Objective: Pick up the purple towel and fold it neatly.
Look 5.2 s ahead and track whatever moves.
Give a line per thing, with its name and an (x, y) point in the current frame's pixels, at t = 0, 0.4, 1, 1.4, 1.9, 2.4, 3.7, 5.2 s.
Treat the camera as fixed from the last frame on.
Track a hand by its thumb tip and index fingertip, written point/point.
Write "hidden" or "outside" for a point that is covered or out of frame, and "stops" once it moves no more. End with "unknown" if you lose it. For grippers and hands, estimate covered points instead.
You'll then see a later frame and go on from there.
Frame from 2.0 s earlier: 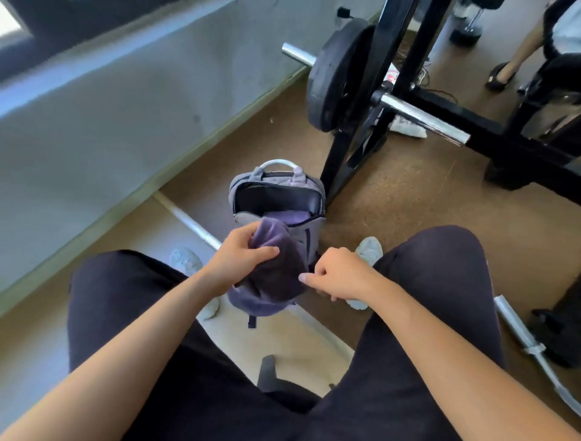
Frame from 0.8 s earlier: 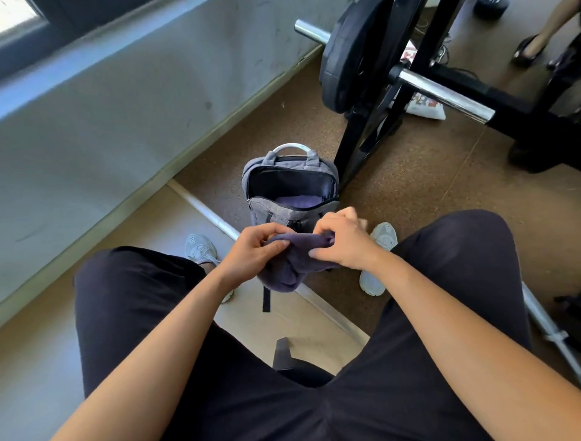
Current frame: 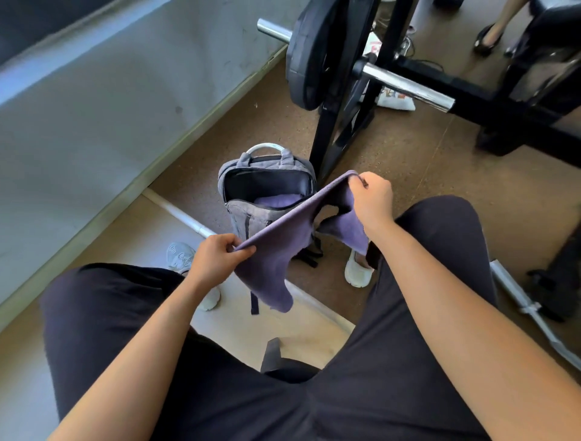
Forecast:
purple towel: (290, 236) (308, 242) (280, 266) (285, 257) (292, 248) (288, 248) (296, 247) (319, 236)
left hand: (251, 247)/(241, 257) (254, 238)/(243, 250) (278, 245)/(277, 241) (269, 250)/(267, 238) (290, 262)/(278, 248) (263, 235)/(263, 234) (285, 261)/(284, 255) (278, 279)/(256, 279)
right hand: (358, 177)/(360, 195) (337, 196)/(331, 193) (282, 240)/(264, 224) (300, 220)/(295, 218) (303, 211)/(299, 205) (317, 220)/(313, 219) (291, 219)/(287, 215) (349, 174)/(341, 173)

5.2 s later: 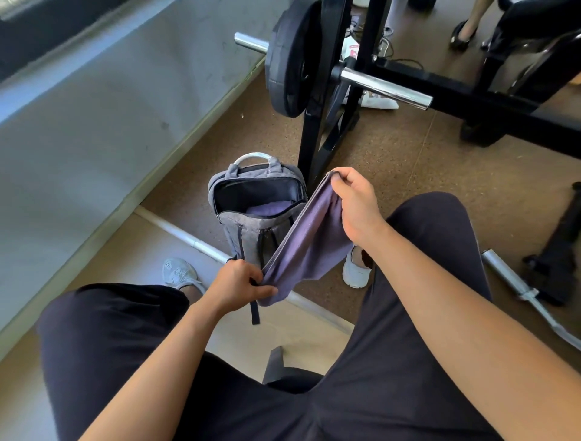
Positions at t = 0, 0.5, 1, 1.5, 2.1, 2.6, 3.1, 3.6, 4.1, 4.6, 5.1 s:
purple towel: (310, 241) (307, 244) (292, 235) (275, 240) (271, 252) (265, 255) (262, 260) (266, 274) (285, 262) (289, 243) (280, 244)
left hand: (274, 288)/(252, 290) (261, 267)/(245, 274) (235, 245)/(216, 254) (208, 236)/(201, 228) (203, 226)/(199, 243) (260, 245)/(257, 247) (261, 245)/(257, 245) (262, 251)/(265, 246) (265, 267)/(269, 257) (255, 264)/(256, 272) (232, 243)/(243, 239)
right hand: (335, 178)/(326, 177) (357, 174)/(349, 174) (357, 178)/(351, 175) (339, 198)/(336, 192) (325, 199)/(328, 200) (271, 245)/(275, 238) (269, 251)/(262, 243) (270, 253)/(256, 223) (282, 226)/(280, 224) (320, 198)/(315, 205) (318, 202)/(314, 212)

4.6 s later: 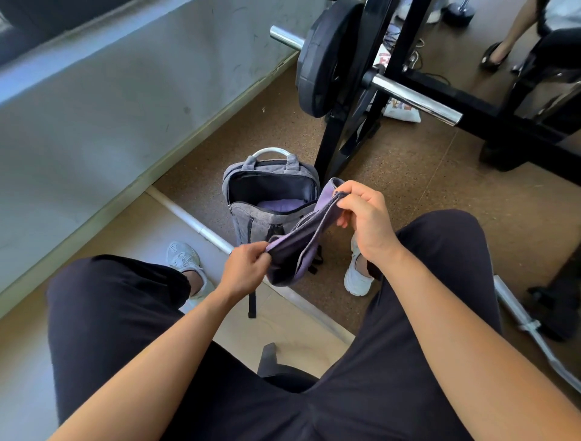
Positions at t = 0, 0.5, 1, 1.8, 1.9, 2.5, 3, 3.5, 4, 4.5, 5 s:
purple towel: (301, 241) (291, 241) (299, 237) (329, 226) (331, 227) (339, 229) (313, 233) (292, 230) (298, 229) (287, 237) (285, 230)
left hand: (264, 258)/(263, 266) (243, 234)/(254, 231) (249, 255)/(255, 255) (274, 280)/(275, 264) (285, 284)/(292, 258) (303, 284)/(291, 268) (253, 266)/(250, 264) (212, 231)/(218, 226) (238, 219)/(244, 225) (242, 221)/(241, 233) (221, 213)/(229, 219)
right hand: (340, 201)/(334, 207) (336, 204)/(331, 214) (354, 196)/(347, 201) (376, 201)/(375, 199) (375, 201)/(375, 200) (388, 201)/(388, 203) (368, 190)/(364, 185) (358, 183)/(357, 186) (361, 188)/(358, 196) (352, 192)/(351, 203) (356, 196)/(356, 185)

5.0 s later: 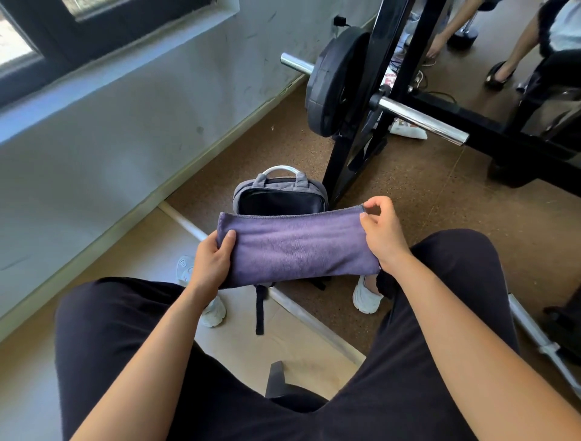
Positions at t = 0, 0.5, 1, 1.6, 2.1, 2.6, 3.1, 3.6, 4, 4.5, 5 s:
purple towel: (295, 247) (295, 243) (285, 247) (289, 263) (289, 251) (295, 260) (290, 249) (293, 294) (294, 248) (293, 247) (288, 259)
left hand: (233, 231)/(240, 236) (221, 234)/(235, 230) (245, 256)/(229, 218) (278, 264)/(268, 223) (291, 267)/(283, 220) (279, 255)/(279, 226) (289, 259)/(288, 249) (286, 296)/(294, 271) (273, 261)/(276, 246) (268, 256)/(265, 240) (275, 262)/(256, 257)
right hand: (365, 215)/(364, 204) (362, 216)/(352, 219) (337, 260)/(343, 212) (309, 271)/(312, 219) (290, 272)/(293, 220) (305, 255)/(293, 229) (313, 247)/(314, 211) (309, 283)/(299, 270) (316, 245)/(311, 231) (325, 240)/(312, 229) (306, 256)/(311, 251)

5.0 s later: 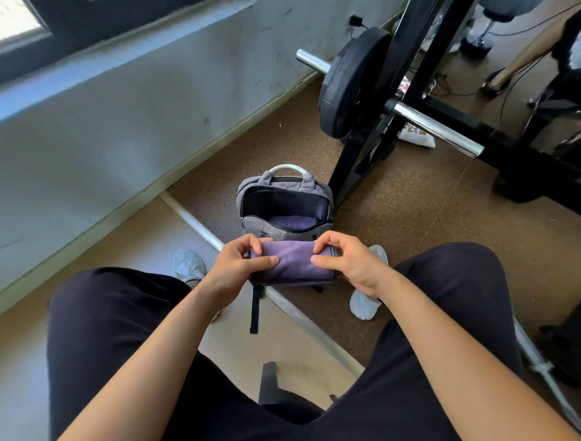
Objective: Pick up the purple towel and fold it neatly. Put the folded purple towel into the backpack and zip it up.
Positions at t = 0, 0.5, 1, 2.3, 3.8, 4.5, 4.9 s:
purple towel: (292, 262) (297, 240) (291, 214) (286, 247) (288, 252) (272, 218) hidden
grey backpack: (284, 224) (284, 224) (282, 209) (284, 221) (283, 224) (274, 206) (276, 205)
left hand: (279, 265)/(259, 258) (286, 243)/(272, 221) (276, 212)/(283, 206) (286, 245)/(282, 215) (253, 239)/(259, 192) (229, 214)/(233, 213) (243, 213)/(247, 217)
right hand: (311, 260)/(316, 256) (317, 238)/(318, 214) (301, 210)/(309, 200) (298, 258)/(287, 244) (300, 256)/(297, 233) (272, 242)/(282, 234) (290, 212)/(288, 209)

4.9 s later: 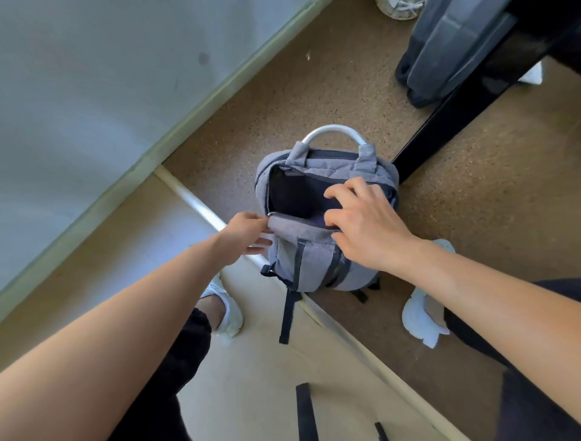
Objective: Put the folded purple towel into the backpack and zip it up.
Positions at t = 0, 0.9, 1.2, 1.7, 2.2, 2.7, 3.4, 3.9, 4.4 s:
grey backpack: (320, 224) (329, 212) (331, 214) (329, 220) (321, 225) (329, 226) (341, 232) (343, 223) (332, 226)
left hand: (266, 221)/(271, 226) (253, 199)/(254, 213) (269, 191)/(263, 208) (280, 208)/(265, 215) (271, 243)/(262, 221) (268, 230)/(255, 227) (357, 231)/(355, 198) (346, 209)/(335, 201) (349, 212)/(338, 205)
right hand: (341, 234)/(338, 228) (331, 214)/(336, 217) (319, 206)/(319, 210) (270, 212)/(277, 199) (278, 210)/(279, 207) (309, 199)/(312, 194) (373, 199)/(371, 199) (418, 200)/(423, 199) (400, 237)/(396, 231)

